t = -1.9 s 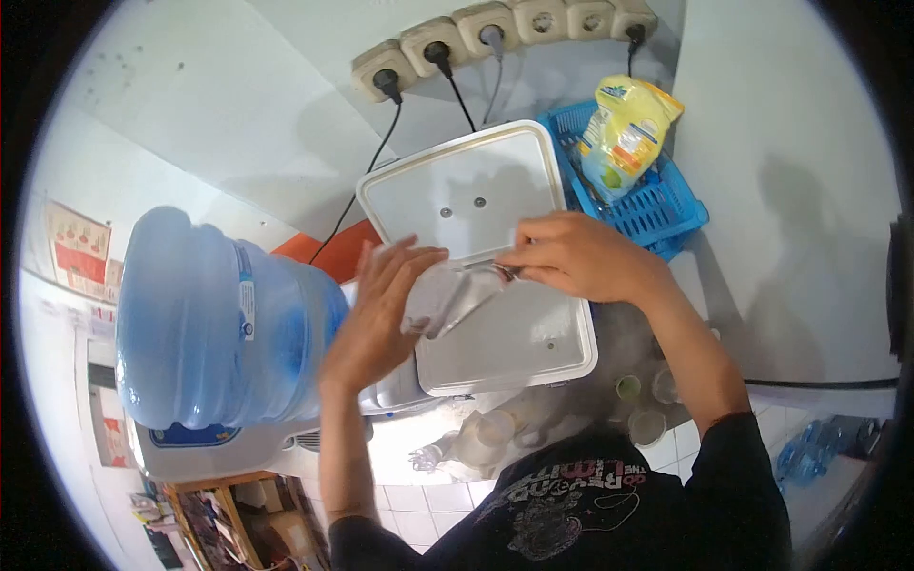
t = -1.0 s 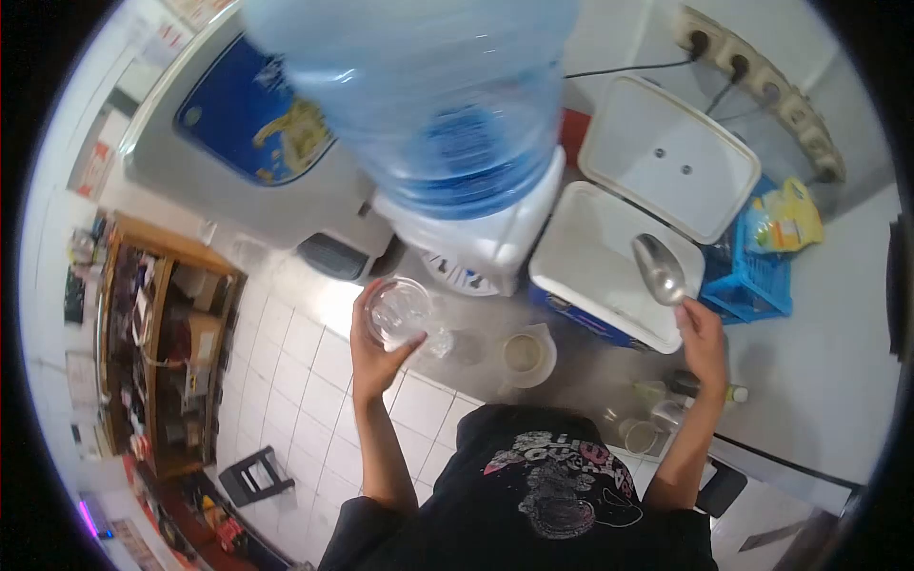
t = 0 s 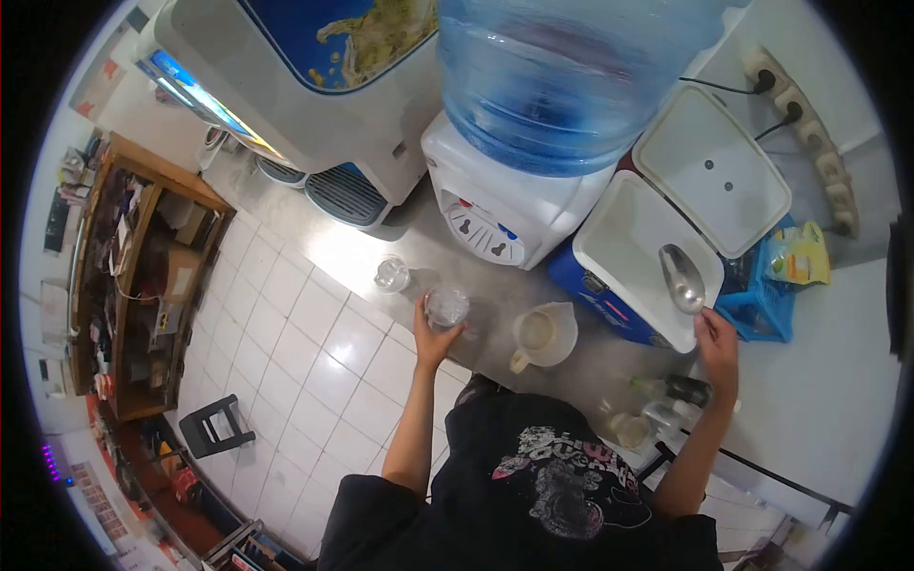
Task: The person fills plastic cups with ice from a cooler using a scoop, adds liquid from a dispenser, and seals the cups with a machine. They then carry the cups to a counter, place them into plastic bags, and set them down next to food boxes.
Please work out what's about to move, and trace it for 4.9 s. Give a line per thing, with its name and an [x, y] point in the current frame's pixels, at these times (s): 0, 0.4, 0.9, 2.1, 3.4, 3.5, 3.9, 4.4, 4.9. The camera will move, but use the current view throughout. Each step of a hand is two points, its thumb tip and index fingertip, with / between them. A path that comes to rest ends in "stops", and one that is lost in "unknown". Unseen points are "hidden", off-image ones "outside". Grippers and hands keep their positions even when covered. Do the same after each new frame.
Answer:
clear plastic cup: [447, 308] [496, 313] [688, 255] [791, 219] [832, 240] [834, 242] [809, 251] [710, 274] [655, 346]
metal ice scoop: [683, 280] [720, 306] [758, 297] [816, 255] [839, 267] [840, 268] [824, 282] [775, 270] [723, 312]
left hand: [463, 322]/[426, 289] [518, 330]/[490, 273] [677, 288]/[714, 234] [774, 208]/[809, 213] [809, 220]/[841, 227] [810, 223]/[841, 229] [776, 238]/[816, 232] [697, 285]/[677, 216] [625, 376]/[576, 256]
right hand: [699, 314]/[695, 311] [721, 321]/[717, 309] [748, 298]/[740, 283] [796, 255]/[799, 237] [819, 257]/[822, 238] [819, 259]/[822, 241] [806, 272]/[806, 253] [754, 278]/[750, 268] [763, 159]/[770, 148]

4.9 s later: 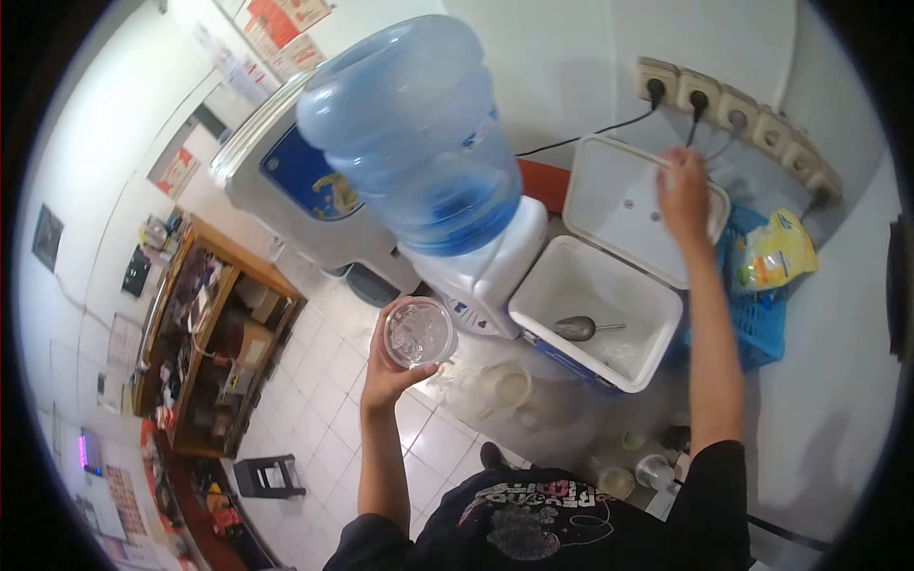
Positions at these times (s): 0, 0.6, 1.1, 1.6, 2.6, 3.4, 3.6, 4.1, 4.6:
clear plastic cup: [406, 347] [406, 347] [407, 347] [337, 284] [318, 243] [318, 241] [322, 242] [316, 241] hidden
clear plastic cup: [420, 334] [297, 385] [270, 377] [252, 331] [293, 274] stops
blue and white cooler lid: [643, 210] [572, 296] [517, 323] stops
left hand: [435, 366]/[413, 297] [311, 394]/[287, 367] [274, 382]/[259, 363] [257, 332]/[245, 322] [289, 281]/[291, 262] [179, 267]/[173, 248] [172, 262]/[162, 241] [169, 261]/[162, 246] unknown
right hand: [656, 174]/[662, 157] [573, 341]/[584, 321] [379, 357]/[393, 330] [308, 290]/[322, 270] [293, 234]/[301, 229] stops

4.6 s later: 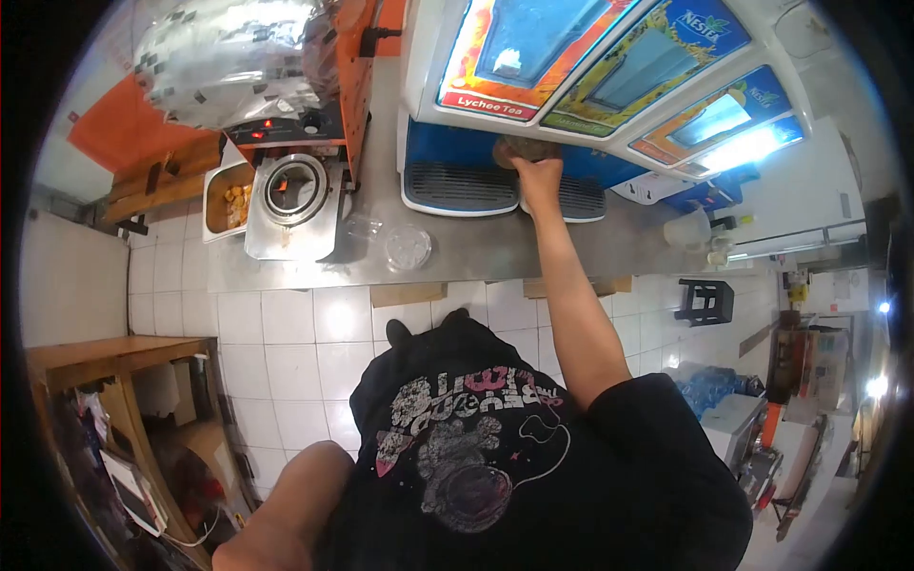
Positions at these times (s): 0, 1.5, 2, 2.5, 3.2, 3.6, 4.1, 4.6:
clear plastic cup: hidden [516, 153] [520, 151] [519, 150] [517, 150] [521, 151] [525, 189] [502, 239]

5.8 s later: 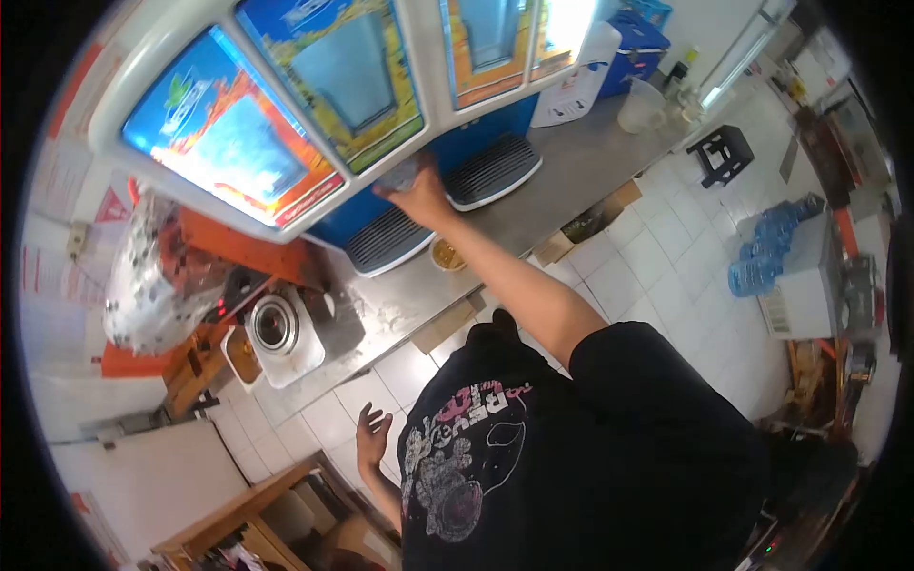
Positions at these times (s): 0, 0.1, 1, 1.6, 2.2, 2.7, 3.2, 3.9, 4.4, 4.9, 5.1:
left hand: [391, 413]/[371, 399] [396, 433]/[379, 424] [439, 449]/[433, 448] [443, 457]/[437, 457] [440, 448]/[434, 448] [445, 448]/[439, 448] [445, 447]/[439, 446] [456, 452]/[451, 451] [447, 449]/[442, 447] [453, 446]/[451, 445] [462, 447]/[460, 446]
right hand: [375, 190]/[407, 142] [375, 190]/[402, 145] [377, 190]/[387, 154] [376, 192]/[380, 156] stops

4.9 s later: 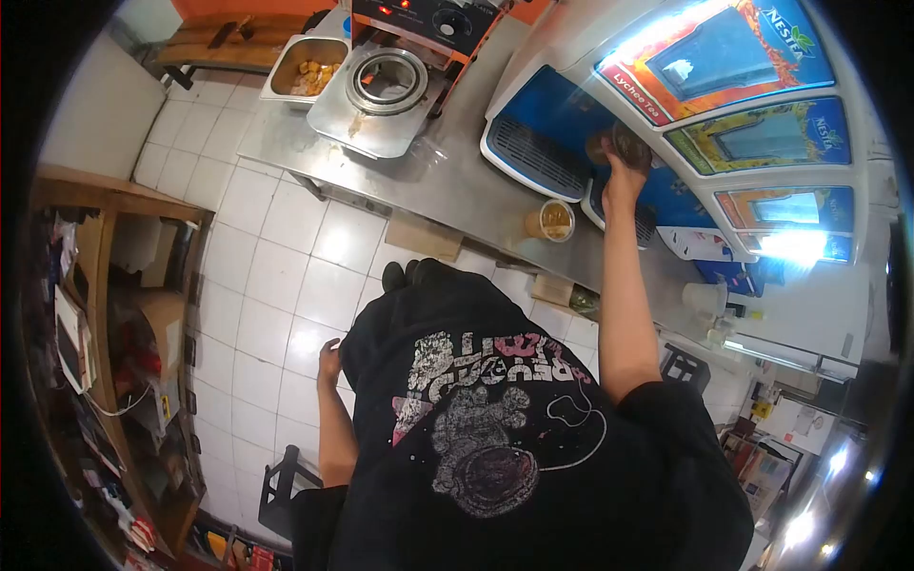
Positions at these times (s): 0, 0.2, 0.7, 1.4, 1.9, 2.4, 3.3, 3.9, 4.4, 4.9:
clear plastic cup: [620, 147] [619, 147] [621, 152] [542, 152] [390, 56] [384, 55] [357, 82] [357, 82] hidden hidden
metal sliding cup tray of the sealer: [378, 97] [378, 97] [378, 97] [378, 97] [378, 97] [378, 97] [378, 97] [369, 97] [408, 65] [412, 69]
left hand: [345, 339]/[341, 334] [349, 346]/[344, 342] [324, 282]/[318, 274] [378, 104]/[355, 57] [391, 75]/[386, 4] [385, 73]/[370, 27] [304, 153]/[301, 148] [330, 139]/[333, 143] [383, 70]/[386, 73] [387, 64]/[389, 64]
right hand: [601, 137]/[635, 125] [603, 139]/[634, 127] [602, 142]/[631, 128] [509, 156]/[559, 128] [369, 70]/[412, 32] [405, 120]/[436, 73] unknown

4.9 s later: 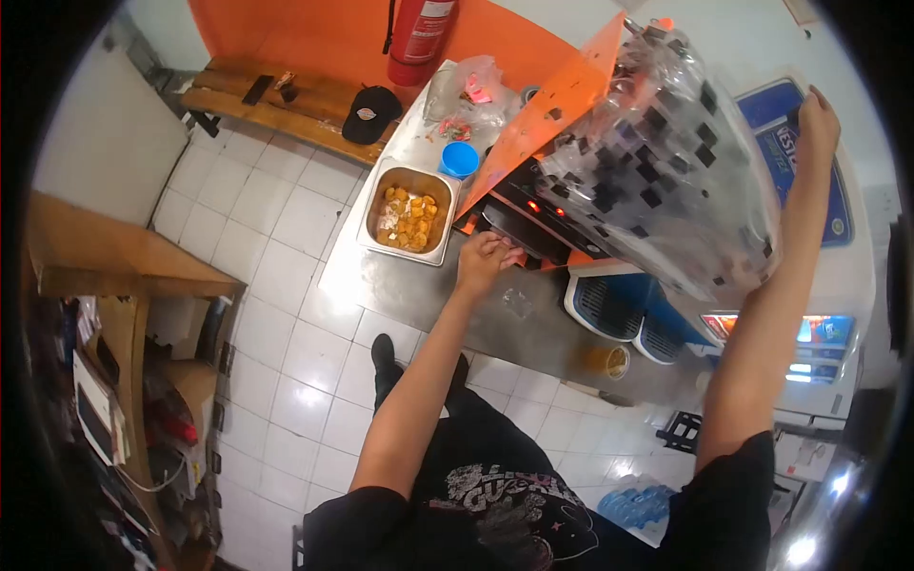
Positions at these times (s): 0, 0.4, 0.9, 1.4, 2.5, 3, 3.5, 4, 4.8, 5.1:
clear plastic cup: hidden hidden hidden hidden hidden hidden hidden hidden [519, 268] [538, 275]
metal sliding cup tray of the sealer: [523, 236] [502, 241] [555, 261] [663, 308] [663, 308] [570, 258] [519, 234] [523, 247] [512, 289] [512, 289]
sealer lever with black grip: [803, 126] [825, 220] [842, 257] [860, 348] [781, 380] [879, 208] [857, 176] [857, 176] hidden hidden
left hand: [507, 237]/[507, 234] [509, 238]/[511, 236] [511, 240]/[511, 237] [703, 357]/[762, 316] [700, 247]/[792, 207] [676, 332]/[747, 306] [504, 250]/[500, 231] [498, 276]/[501, 256] [499, 323]/[494, 271] [532, 301]/[533, 232]
right hand: [805, 80]/[808, 86] [848, 217]/[852, 200] [843, 240]/[841, 223] [844, 301]/[841, 282] [765, 354]/[748, 359] [834, 162]/[842, 155] [680, 206]/[749, 113] [701, 379]/[760, 349] [544, 272]/[522, 260] [552, 274]/[528, 262]

